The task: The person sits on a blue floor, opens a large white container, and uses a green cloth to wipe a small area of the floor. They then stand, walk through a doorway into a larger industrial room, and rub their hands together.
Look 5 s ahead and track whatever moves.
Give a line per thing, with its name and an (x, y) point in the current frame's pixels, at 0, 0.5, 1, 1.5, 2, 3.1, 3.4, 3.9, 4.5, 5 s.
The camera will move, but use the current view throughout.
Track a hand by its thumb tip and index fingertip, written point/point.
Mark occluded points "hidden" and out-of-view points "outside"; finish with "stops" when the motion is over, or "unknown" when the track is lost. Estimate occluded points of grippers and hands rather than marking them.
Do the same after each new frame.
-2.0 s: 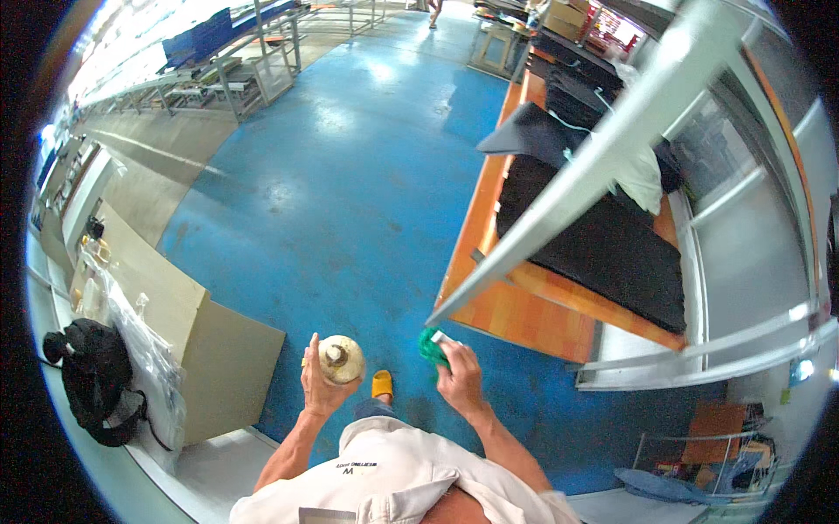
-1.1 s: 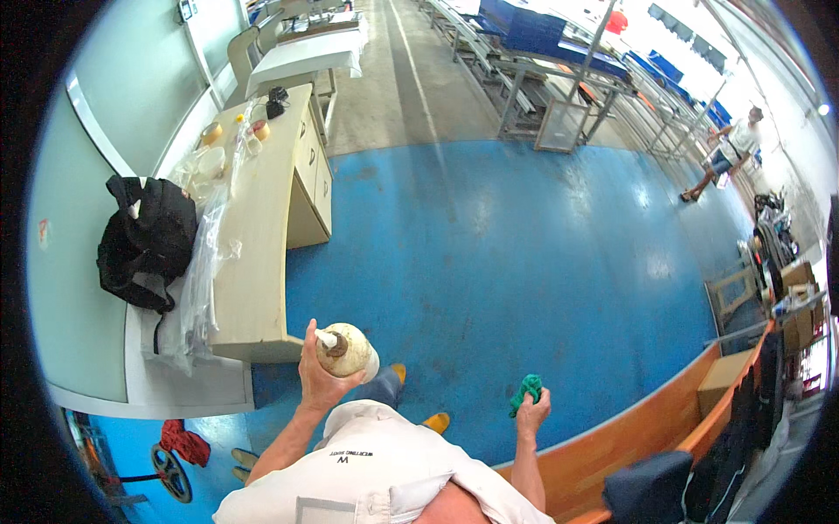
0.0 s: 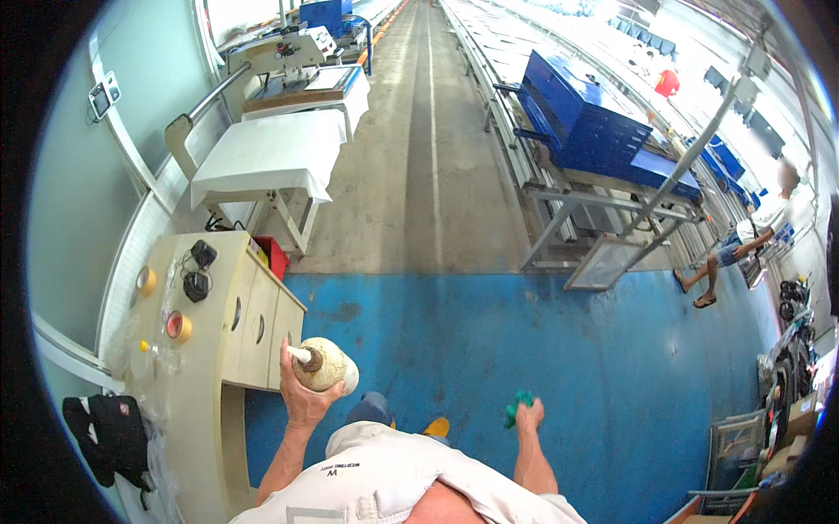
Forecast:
white squeeze bottle with nozzle: (324, 365) (369, 198) (399, 101) (396, 68) (383, 52) (289, 58) (261, 59) (218, 72) (194, 75) (178, 88)
green cloth: (518, 407) (513, 332) (482, 222) (478, 157) (464, 117) (358, 87) (300, 93) (283, 86) (231, 98) (197, 110)
left hand: (341, 385)/(287, 341) (382, 214)/(350, 178) (408, 111)/(382, 91) (404, 74)/(385, 61) (391, 55)/(371, 49) (295, 57)/(278, 60) (267, 56)/(251, 62) (226, 71)/(211, 74) (198, 75)/(186, 77) (183, 87)/(171, 91)
right hand: (524, 401)/(527, 403) (511, 314)/(516, 314) (482, 200)/(484, 199) (477, 140)/(478, 140) (460, 108)/(462, 108) (351, 77)/(354, 77) (294, 77)/(293, 76) (276, 77)/(277, 77) (225, 84)/(224, 83) (189, 94)/(188, 95)

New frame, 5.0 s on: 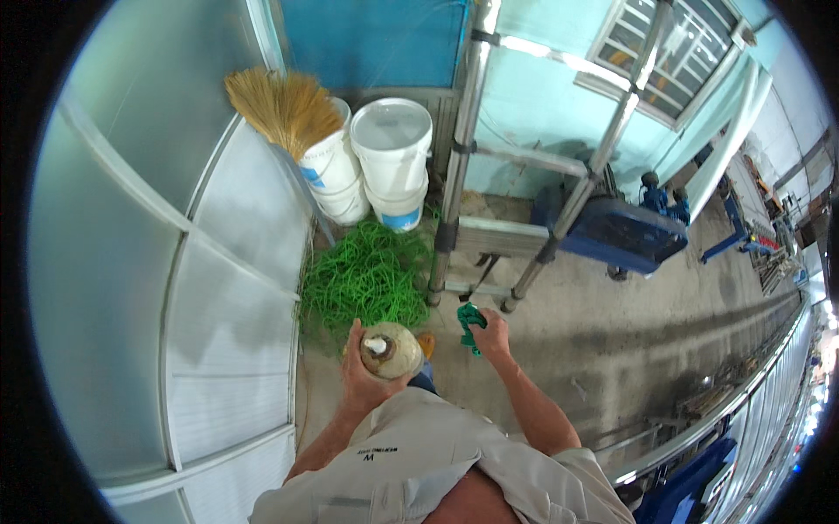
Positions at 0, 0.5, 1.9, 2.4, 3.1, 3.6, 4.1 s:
white squeeze bottle with nozzle: (389, 351) (374, 280) (709, 318) (734, 295) (758, 293) (761, 265) (765, 237)
green cloth: (469, 326) (396, 117) (396, 117) hidden hidden hidden hidden
left hand: (407, 372)/(356, 321) (395, 304)/(341, 260) (694, 332)/(717, 299) (725, 308)/(738, 283) (752, 305)/(758, 281) (758, 274)/(761, 254) (763, 240)/(761, 221)
right hand: (470, 325)/(479, 310) (405, 134)/(424, 111) (708, 327)/(714, 310) (736, 297)/(738, 293) (756, 297)/(760, 291) (771, 278)/(773, 282) (735, 332)/(731, 338)

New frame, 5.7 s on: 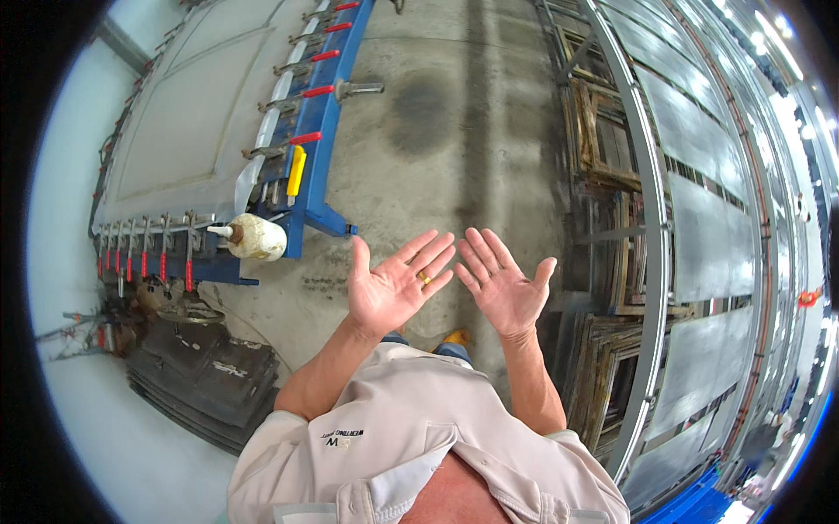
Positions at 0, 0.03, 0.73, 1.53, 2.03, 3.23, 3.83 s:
left hand: (356, 237)/(436, 236) (368, 238)/(449, 239) (583, 330)/(584, 320) (584, 478)/(588, 468) outside/(564, 520) outside outside

